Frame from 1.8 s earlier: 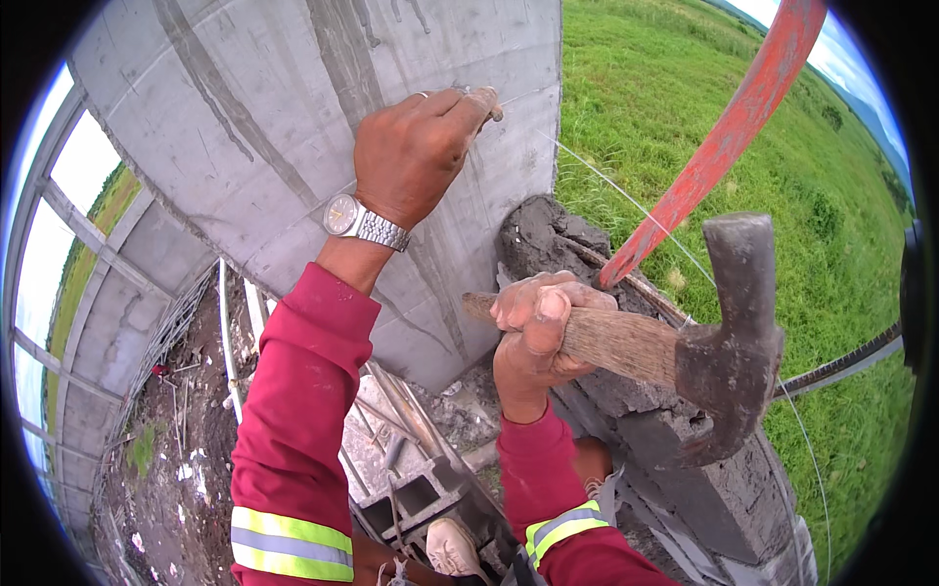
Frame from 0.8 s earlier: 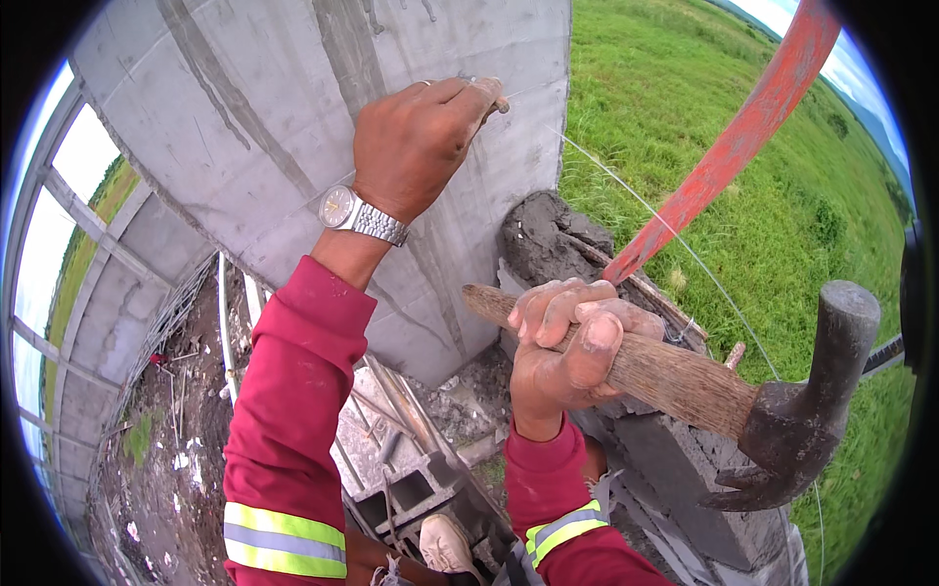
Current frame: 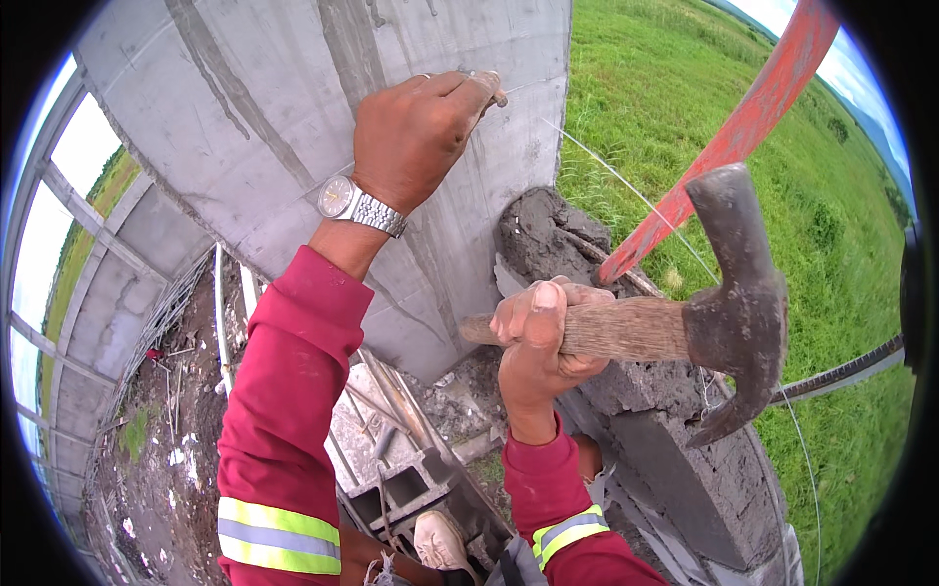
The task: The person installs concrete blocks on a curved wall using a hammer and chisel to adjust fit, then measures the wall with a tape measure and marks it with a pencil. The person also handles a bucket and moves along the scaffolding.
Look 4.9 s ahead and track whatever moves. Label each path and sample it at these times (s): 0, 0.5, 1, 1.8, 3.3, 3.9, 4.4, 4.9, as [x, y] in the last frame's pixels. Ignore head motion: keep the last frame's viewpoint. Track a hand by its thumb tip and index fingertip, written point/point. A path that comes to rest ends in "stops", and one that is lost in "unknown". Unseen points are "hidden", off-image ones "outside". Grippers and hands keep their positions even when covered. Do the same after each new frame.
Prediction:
claw hammer with wooden handle: [668, 328] [596, 340] [417, 422] [385, 478] [451, 401] [483, 492] outside outside
left hand: [488, 106]/[495, 83] [486, 106]/[494, 82] [427, 111]/[400, 45] [462, 87]/[494, 118] [416, 396]/[398, 296] unknown
right hand: [539, 291]/[550, 297] [502, 335]/[504, 350] [404, 438]/[410, 427] [387, 491]/[389, 472] [440, 450]/[447, 434] [485, 555]/[491, 538] outside unknown

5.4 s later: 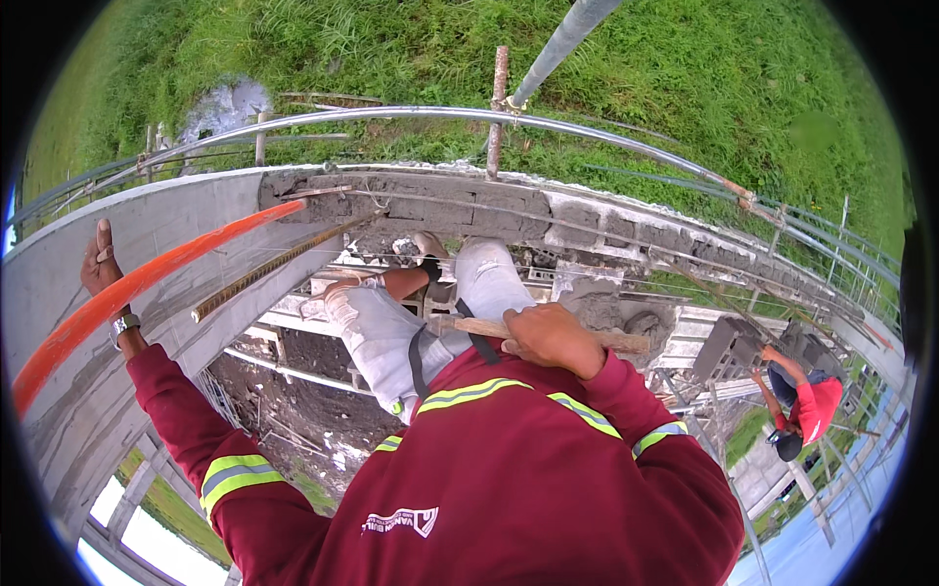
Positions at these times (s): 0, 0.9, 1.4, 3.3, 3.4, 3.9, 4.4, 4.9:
claw hammer with wooden handle: [506, 331] [489, 364] [497, 371] [533, 339] [533, 339] [533, 339] [533, 339] hidden
green tape measure: hidden hidden hidden hidden hidden hidden [483, 307] [573, 303]
left hand: [103, 221]/[106, 254] [97, 221]/[86, 215] [167, 202]/[147, 185] [380, 298]/[404, 287] [366, 280]/[389, 275] [341, 285]/[362, 259] [485, 314]/[487, 292] [580, 291]/[585, 295]
right hand: [505, 345]/[520, 329] [468, 376]/[486, 373] [477, 375]/[486, 374] [482, 336]/[482, 345] [476, 345]/[478, 349] [525, 326]/[535, 317] [546, 333]/[545, 305] [583, 300]/[577, 291]

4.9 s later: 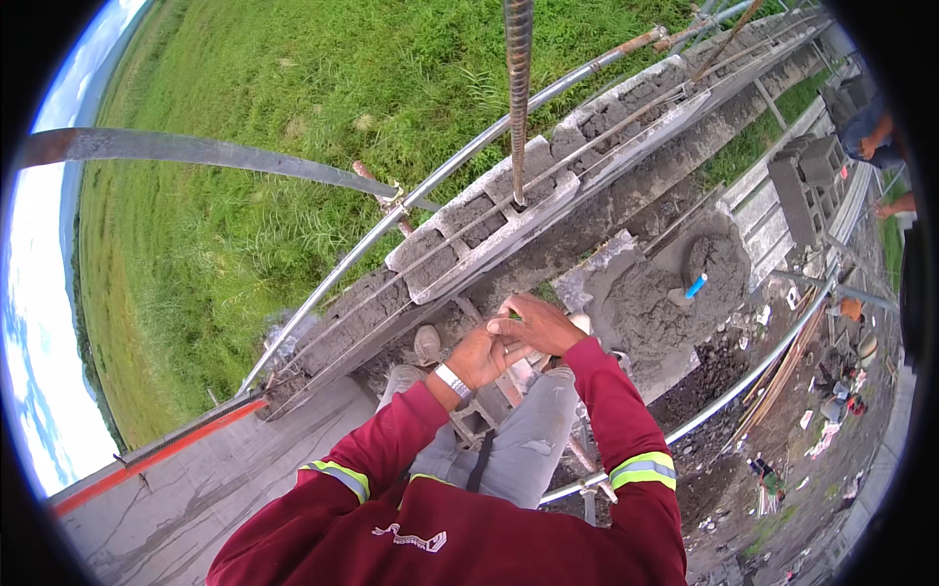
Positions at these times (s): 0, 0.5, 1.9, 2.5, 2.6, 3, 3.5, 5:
green tape measure: [506, 334] [517, 316] [474, 291] [473, 281] [469, 282] [458, 291] [454, 296] [438, 295]
left hand: [505, 315]/[522, 311] [502, 302]/[522, 310] [270, 438]/[271, 434] [267, 436]/[268, 430] [266, 434]/[268, 428] [267, 427]/[268, 424] stops
right hand: [494, 326]/[509, 314] [500, 322]/[505, 310] [449, 303]/[459, 291] [457, 280]/[465, 276] [456, 280]/[464, 274] [459, 274]/[467, 268] [460, 273]/[468, 267] [416, 304]/[429, 300]

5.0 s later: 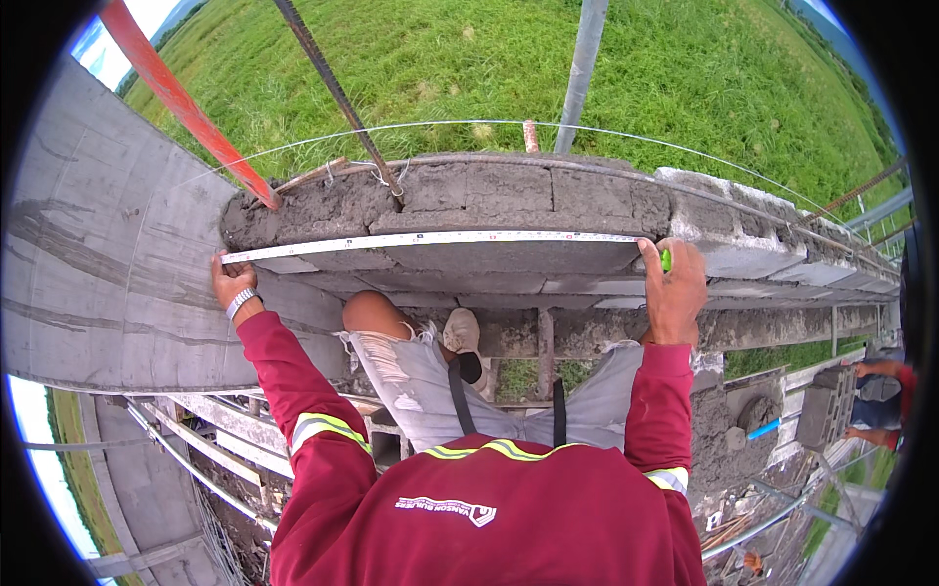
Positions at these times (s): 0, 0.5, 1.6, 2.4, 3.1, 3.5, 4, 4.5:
green tape measure: [663, 258] [658, 256] [594, 251] [587, 249] [552, 247] stops

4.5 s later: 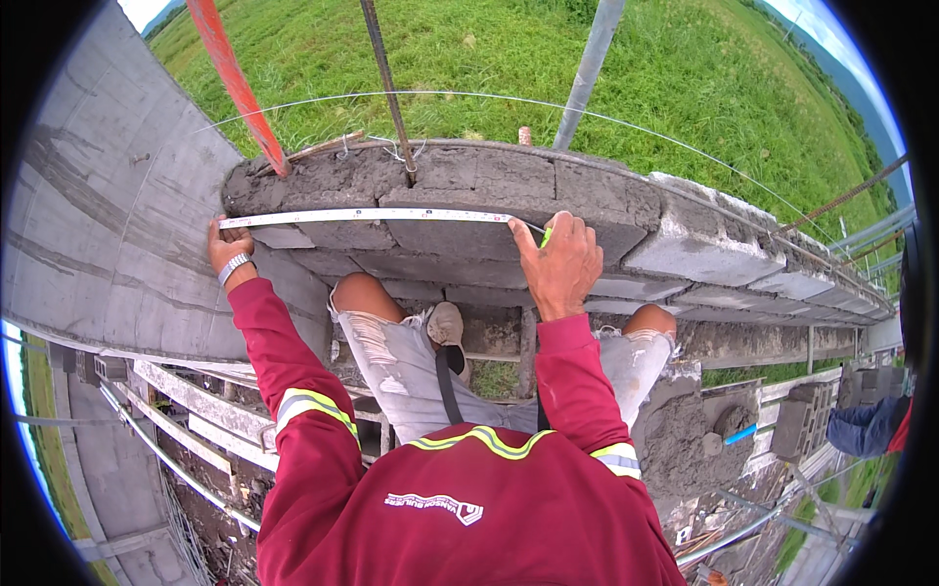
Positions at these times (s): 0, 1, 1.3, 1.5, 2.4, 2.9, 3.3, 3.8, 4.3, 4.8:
green tape measure: [546, 236] [547, 235] [549, 235] [547, 232] [553, 233] [553, 230] [556, 230] [565, 226] [549, 234] [546, 232]
grey pointed marking pencil: hidden hidden hidden hidden hidden hidden hidden hidden [327, 447] [410, 296]
left hand: [210, 220]/[212, 220] [211, 219]/[213, 220] [210, 221]/[215, 219] [208, 219]/[212, 219] [223, 226]/[227, 219] [223, 229]/[226, 222] [244, 293]/[247, 281] [329, 443]/[323, 455] [338, 449]/[329, 451] [409, 317]/[408, 311]

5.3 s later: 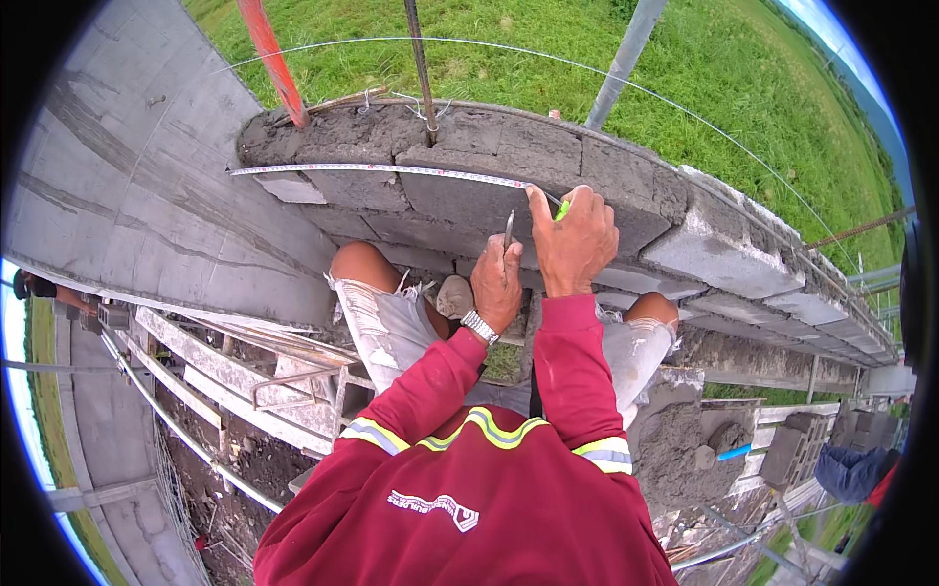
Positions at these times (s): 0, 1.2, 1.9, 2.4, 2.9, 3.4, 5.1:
green tape measure: [562, 209] [565, 209] [564, 208] [564, 207] [563, 207] [563, 206] [732, 339]
grey pointed marking pencil: [508, 234] [517, 211] [513, 211] [512, 214] [504, 223] [528, 256] [330, 320]
left hand: [516, 241]/[510, 241] [524, 219]/[518, 222] [519, 227]/[515, 226] [518, 223]/[511, 226] [511, 236]/[506, 239] [537, 264]/[526, 268] [333, 321]/[327, 326]
right hand: [535, 192]/[568, 205] [536, 194]/[570, 204] [536, 193]/[569, 203] [536, 193]/[570, 205] [535, 192]/[569, 204] [537, 193]/[569, 204] [710, 337]/[727, 347]

